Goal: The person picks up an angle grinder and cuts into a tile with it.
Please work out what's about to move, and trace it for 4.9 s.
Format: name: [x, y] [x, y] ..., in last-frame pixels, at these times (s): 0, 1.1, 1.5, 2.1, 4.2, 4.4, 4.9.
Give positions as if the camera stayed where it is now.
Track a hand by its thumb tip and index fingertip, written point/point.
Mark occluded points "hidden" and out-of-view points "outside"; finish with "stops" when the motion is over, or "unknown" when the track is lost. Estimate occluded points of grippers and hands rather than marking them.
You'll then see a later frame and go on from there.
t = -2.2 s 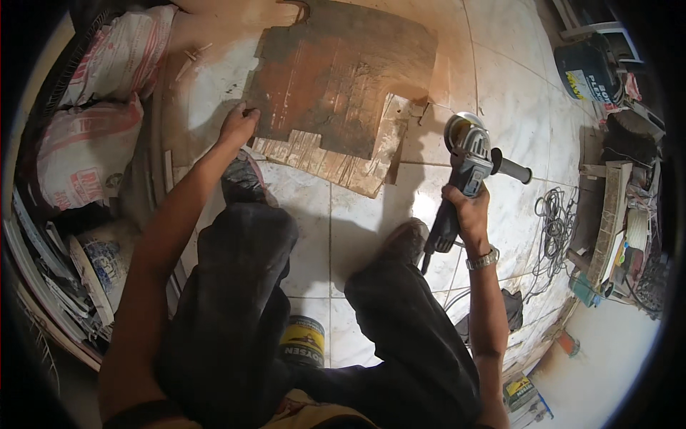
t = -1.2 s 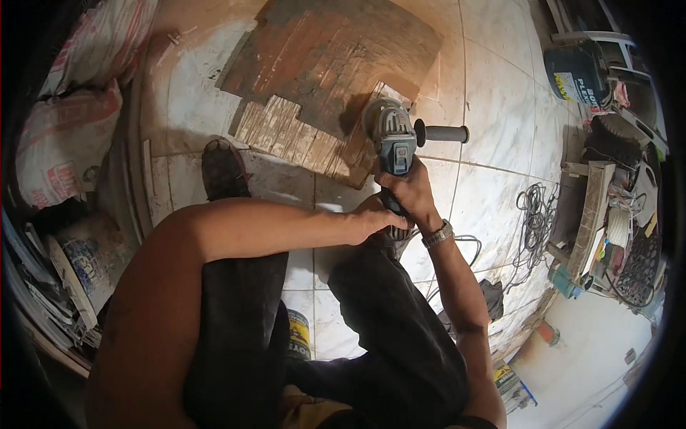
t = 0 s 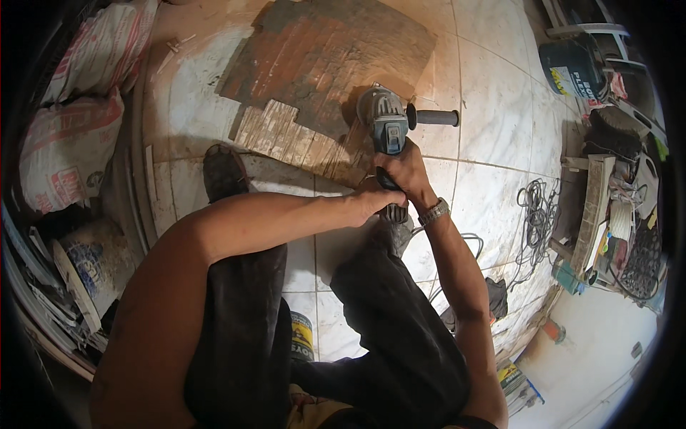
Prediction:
angle grinder: [390, 131] [394, 120] [393, 118] [398, 114] [395, 112] [391, 120] [393, 130]
left hand: [404, 202]/[405, 198] [409, 192]/[406, 194] [408, 192]/[404, 193] [410, 187]/[405, 188] [411, 187]/[409, 186] [408, 194]/[407, 193] [407, 205]/[407, 203]
right hand: [376, 160]/[381, 148] [380, 145]/[384, 141] [379, 142]/[383, 143] [382, 137]/[384, 138] [382, 139]/[387, 133] [378, 145]/[384, 139] [379, 156]/[387, 145]

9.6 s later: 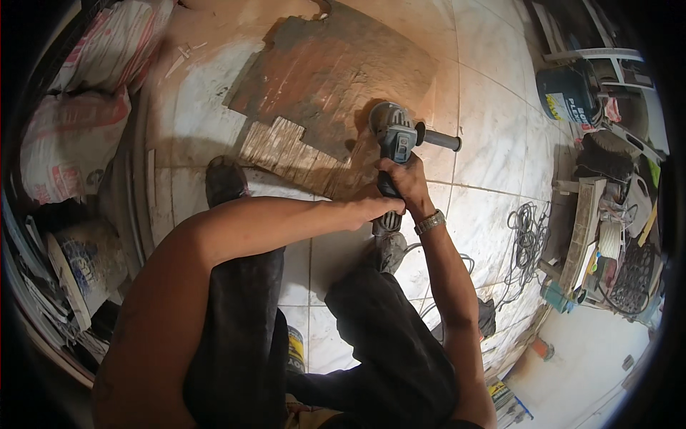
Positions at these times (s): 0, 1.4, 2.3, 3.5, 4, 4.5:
angle grinder: [397, 142] [387, 159] [385, 178] [378, 189] stops
left hand: [402, 213]/[399, 213] [397, 229]/[395, 225] [398, 248]/[399, 238] [395, 256]/[396, 250] stops
right hand: [380, 163]/[384, 159] [373, 184]/[377, 170] [374, 205]/[379, 188] [367, 217]/[377, 199] [365, 214]/[378, 196] [365, 219]/[373, 200]

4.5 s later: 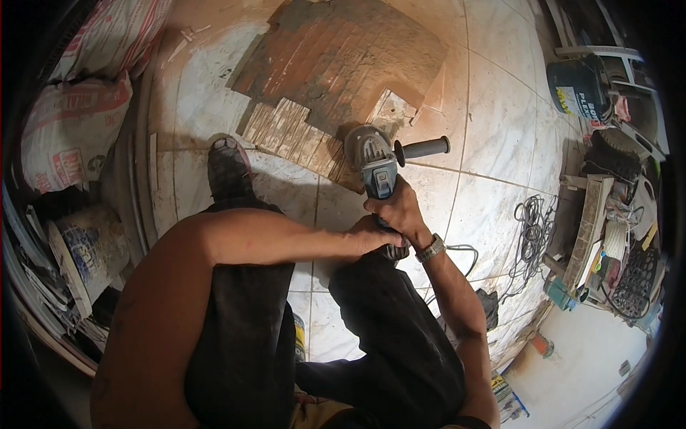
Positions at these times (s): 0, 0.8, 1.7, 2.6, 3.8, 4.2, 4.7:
angle grinder: [378, 175] [395, 150] [409, 149] [399, 144] [401, 129] [396, 143] [386, 161]
left hand: [399, 244]/[400, 236] [410, 220]/[409, 215] [408, 225]/[408, 214] [418, 214]/[419, 202] [421, 199]/[419, 182] [420, 211]/[418, 199] [414, 225]/[416, 213]
right hand: [370, 204]/[379, 185] [380, 178]/[389, 162] [392, 176]/[396, 165] [384, 170]/[389, 158] [389, 153]/[396, 147] [382, 171]/[390, 159] [378, 188]/[386, 170]

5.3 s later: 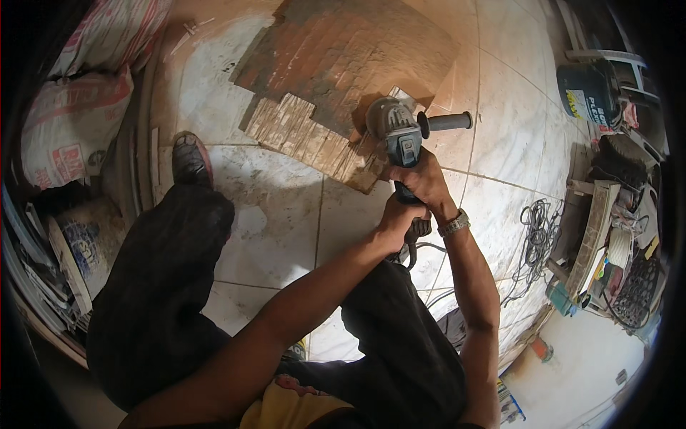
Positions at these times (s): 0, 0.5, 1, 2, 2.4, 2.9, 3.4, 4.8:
angle grinder: [403, 144] [395, 157] [397, 156] [393, 166] [389, 170] [405, 137] [394, 162] [391, 171]
left hand: [426, 213]/[427, 203] [422, 223]/[424, 213] [422, 224]/[425, 214] [414, 229]/[418, 217] [412, 235]/[412, 223] [423, 204]/[425, 197] [417, 229]/[420, 221] [415, 235]/[420, 229]
right hand: [390, 172]/[397, 156] [386, 188]/[394, 172] [387, 186]/[395, 167] [385, 192]/[396, 172] [381, 195]/[391, 173] [392, 165]/[401, 151] [385, 190]/[393, 170] [384, 199]/[394, 178]

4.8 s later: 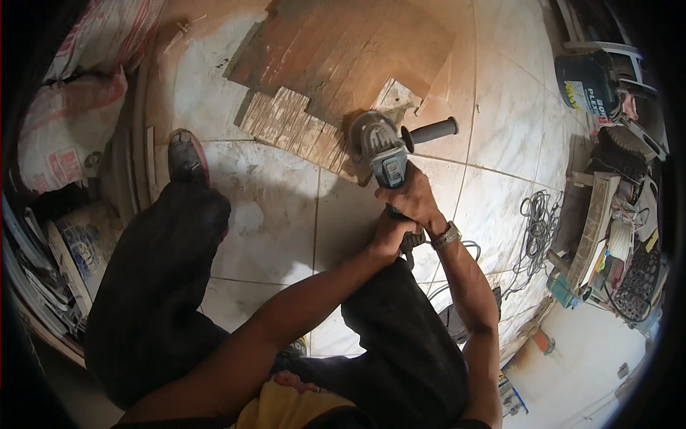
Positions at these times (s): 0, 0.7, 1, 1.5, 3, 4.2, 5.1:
angle grinder: [388, 164] [396, 152] [402, 126] [388, 156] [400, 135] [402, 133] [391, 167]
left hand: [414, 229]/[418, 223] [420, 217]/[422, 214] [425, 195]/[424, 187] [420, 218]/[422, 212] [420, 202]/[419, 195] [426, 201]/[424, 192] [417, 231]/[417, 223]
right hand: [381, 193]/[391, 171] [385, 184]/[393, 164] [391, 155]/[397, 139] [383, 188]/[390, 168] [387, 165]/[393, 147] [390, 162]/[396, 148] [383, 196]/[390, 174]

